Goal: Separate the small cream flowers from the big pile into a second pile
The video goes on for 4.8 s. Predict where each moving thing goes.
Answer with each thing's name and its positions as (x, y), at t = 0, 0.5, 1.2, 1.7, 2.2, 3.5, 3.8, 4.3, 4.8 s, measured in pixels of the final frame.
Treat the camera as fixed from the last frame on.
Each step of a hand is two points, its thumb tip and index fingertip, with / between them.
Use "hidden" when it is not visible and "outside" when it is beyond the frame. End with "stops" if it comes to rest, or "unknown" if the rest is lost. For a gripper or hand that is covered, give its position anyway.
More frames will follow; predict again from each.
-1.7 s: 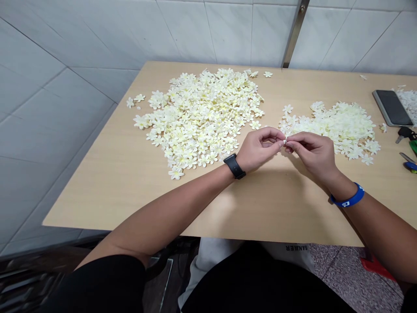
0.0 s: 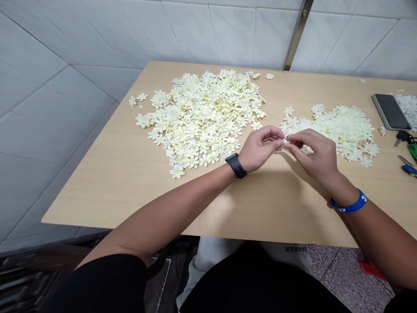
right hand: (287, 144)/(286, 146) (287, 145)/(287, 147) (287, 145)/(288, 146) (292, 140)/(292, 145) (314, 128)/(308, 126) (300, 138)/(297, 144) (316, 129)/(310, 129) (288, 145)/(286, 149) (289, 145)/(287, 150)

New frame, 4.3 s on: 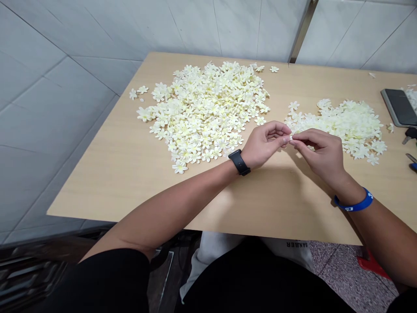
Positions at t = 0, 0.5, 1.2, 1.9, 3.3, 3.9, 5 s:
right hand: (292, 141)/(290, 144) (293, 140)/(291, 145) (310, 131)/(307, 134) (292, 140)/(290, 146) (292, 139)/(292, 144) (292, 140)/(292, 145) (298, 137)/(297, 142)

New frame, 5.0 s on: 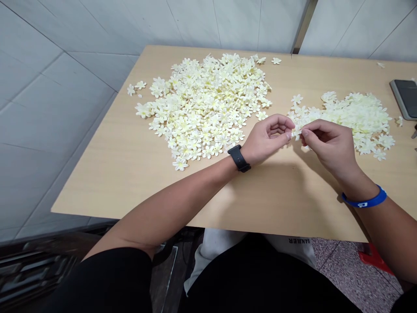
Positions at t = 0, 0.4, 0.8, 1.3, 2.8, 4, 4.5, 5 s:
right hand: (302, 132)/(300, 137) (295, 136)/(296, 138) (297, 136)/(296, 139) (307, 128)/(308, 134) (293, 137)/(292, 139) stops

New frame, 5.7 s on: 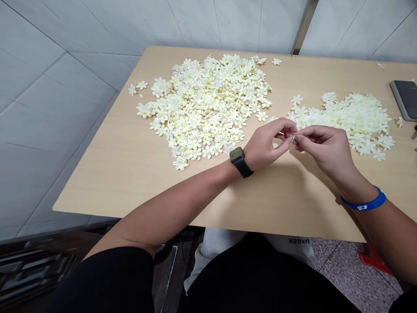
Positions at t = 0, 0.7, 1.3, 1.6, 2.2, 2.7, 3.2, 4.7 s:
small stack of cream flowers: (295, 136) (293, 132) (293, 135) (291, 138) (291, 142) (287, 148) (293, 139) (294, 138)
left hand: (293, 141)/(296, 136) (287, 136)/(288, 131) (297, 138)/(292, 136) (302, 132)/(291, 140) (302, 134)/(287, 143) (297, 137)/(282, 148) (295, 136)/(288, 139) (296, 139)/(290, 140)
right hand: (293, 138)/(294, 140) (298, 131)/(301, 136) (295, 138)/(295, 141) (292, 138)/(296, 136) (291, 138)/(295, 145) (284, 144)/(289, 148) (293, 135)/(297, 144) (291, 140)/(290, 136)

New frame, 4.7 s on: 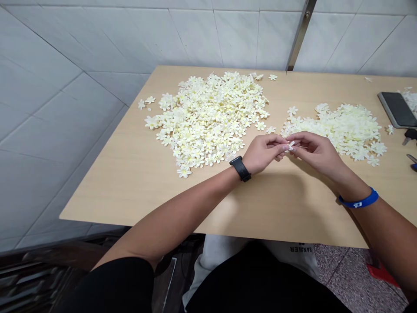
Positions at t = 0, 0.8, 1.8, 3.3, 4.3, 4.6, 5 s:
left hand: (292, 147)/(287, 147) (290, 145)/(289, 146) (288, 137)/(277, 157) (295, 144)/(291, 151) (297, 144)/(292, 150) (293, 136)/(289, 144) (283, 146)/(287, 147)
right hand: (288, 148)/(287, 143) (290, 145)/(292, 143) (287, 146)/(299, 160) (294, 145)/(294, 145) (296, 145)/(295, 143) stops

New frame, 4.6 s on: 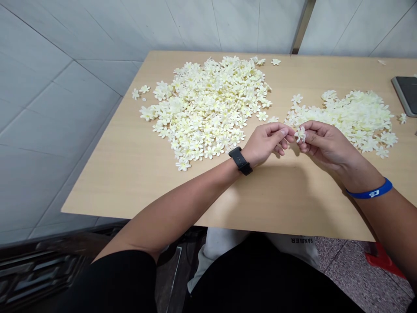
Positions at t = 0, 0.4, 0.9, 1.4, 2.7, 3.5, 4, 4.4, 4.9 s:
small stack of cream flowers: (300, 134) (296, 134) (291, 135) (293, 133) hidden hidden hidden hidden hidden
small pile of cream flowers: (352, 117) (352, 117) (352, 117) (352, 117) (352, 117) (340, 118) (330, 104) (332, 107) (320, 113)
large pile of cream flowers: (208, 105) (208, 105) (208, 105) (208, 105) (208, 105) (208, 105) (208, 105) (208, 105) (205, 95)
left hand: (298, 126)/(293, 135) (287, 137)/(291, 138) (290, 133)/(284, 144) (290, 129)/(284, 137) (286, 145)/(295, 137) (326, 127)/(306, 104) (320, 123)/(300, 102) (332, 105)/(309, 95) (269, 107)/(269, 98)
right hand: (300, 135)/(301, 133) (294, 132)/(300, 133) (290, 136)/(295, 137) (294, 132)/(299, 135) (302, 131)/(295, 119) (363, 106)/(362, 103) (379, 79)/(369, 86) unknown

